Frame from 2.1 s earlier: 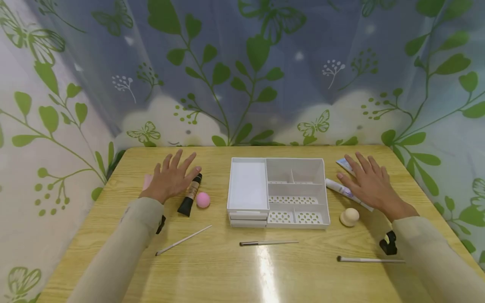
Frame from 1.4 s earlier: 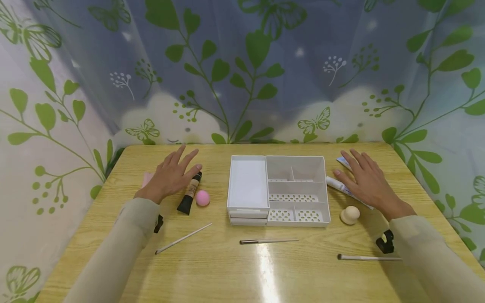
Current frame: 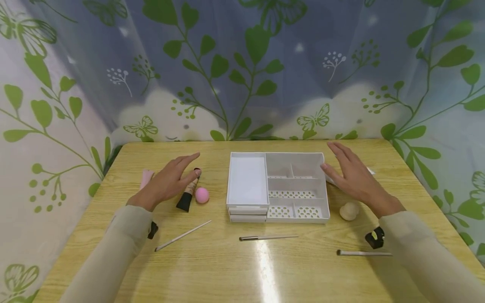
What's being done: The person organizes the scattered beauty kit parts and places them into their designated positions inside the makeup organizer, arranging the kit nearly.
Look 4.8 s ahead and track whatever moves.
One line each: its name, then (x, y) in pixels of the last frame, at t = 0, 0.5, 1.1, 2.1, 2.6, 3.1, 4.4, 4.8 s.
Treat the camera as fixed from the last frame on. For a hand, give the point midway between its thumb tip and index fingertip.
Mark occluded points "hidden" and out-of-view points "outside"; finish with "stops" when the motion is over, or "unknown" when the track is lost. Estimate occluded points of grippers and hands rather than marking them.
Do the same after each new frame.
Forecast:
pink makeup sponge: (202, 195) (202, 195) (202, 195) (202, 192) (205, 186) (207, 181) (219, 174) (222, 171)
left hand: (202, 162) (204, 171) (207, 184) (207, 189) (209, 183) (211, 179) (223, 173) (226, 171)

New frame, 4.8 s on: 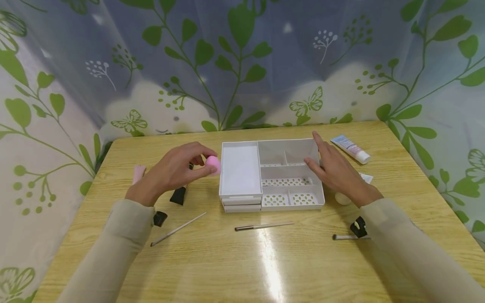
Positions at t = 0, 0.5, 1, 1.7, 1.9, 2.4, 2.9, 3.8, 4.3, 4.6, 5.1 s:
pink makeup sponge: (213, 164) (226, 162) (243, 164) (269, 174) (273, 176) (279, 181) (282, 186) (283, 196) stops
left hand: (217, 164) (229, 163) (246, 165) (271, 174) (275, 176) (282, 181) (283, 187) (281, 192) (282, 193) (280, 194) (284, 192)

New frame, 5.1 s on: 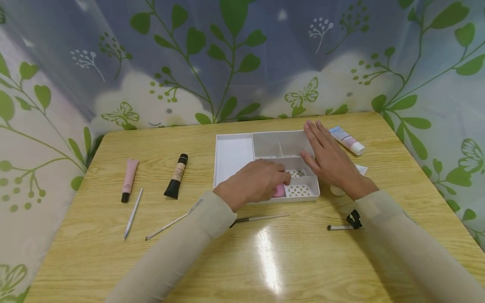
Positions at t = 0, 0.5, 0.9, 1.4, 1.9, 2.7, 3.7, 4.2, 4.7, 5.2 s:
left hand: (279, 185) (280, 184) (269, 180) (246, 171) (224, 165) (198, 167) (184, 173) (182, 175) (181, 178) (177, 169)

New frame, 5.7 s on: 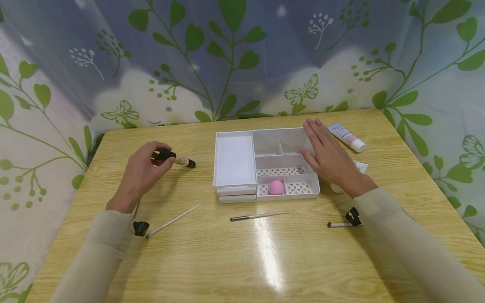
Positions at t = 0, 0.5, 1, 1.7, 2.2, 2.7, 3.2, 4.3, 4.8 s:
black and beige foundation tube: (176, 159) (177, 157) (183, 148) (191, 140) (196, 133) (210, 126) (233, 120) (266, 123) (272, 129)
left hand: (177, 154) (178, 149) (183, 139) (191, 131) (196, 123) (210, 114) (233, 110) (270, 114) (276, 121)

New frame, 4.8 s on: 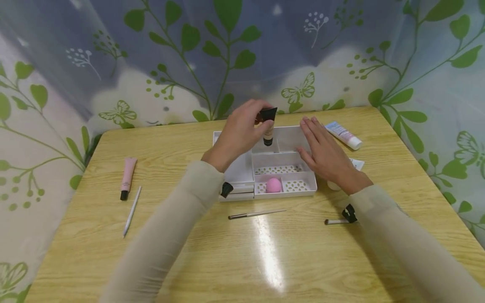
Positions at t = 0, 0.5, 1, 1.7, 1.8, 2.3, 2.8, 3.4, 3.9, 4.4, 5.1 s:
black and beige foundation tube: (268, 127) (271, 135) (272, 139) stops
left hand: (272, 119) (275, 127) (275, 132) (277, 134) (276, 134) (274, 129) (262, 130) (240, 130) (220, 134) (196, 139) (160, 139)

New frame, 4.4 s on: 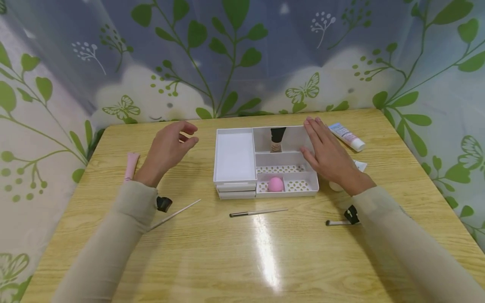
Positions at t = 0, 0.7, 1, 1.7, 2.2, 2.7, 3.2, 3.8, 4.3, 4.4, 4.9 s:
pink tube with black cap: (131, 167) (131, 167) (131, 167) (131, 167) (129, 173) (129, 174) (128, 164) (139, 152) (151, 141) (153, 139) (163, 129)
left hand: (200, 136) (163, 135) (152, 140) (138, 155) (137, 157) (140, 158) (138, 151) (144, 138) (155, 128) (156, 125) (165, 115)

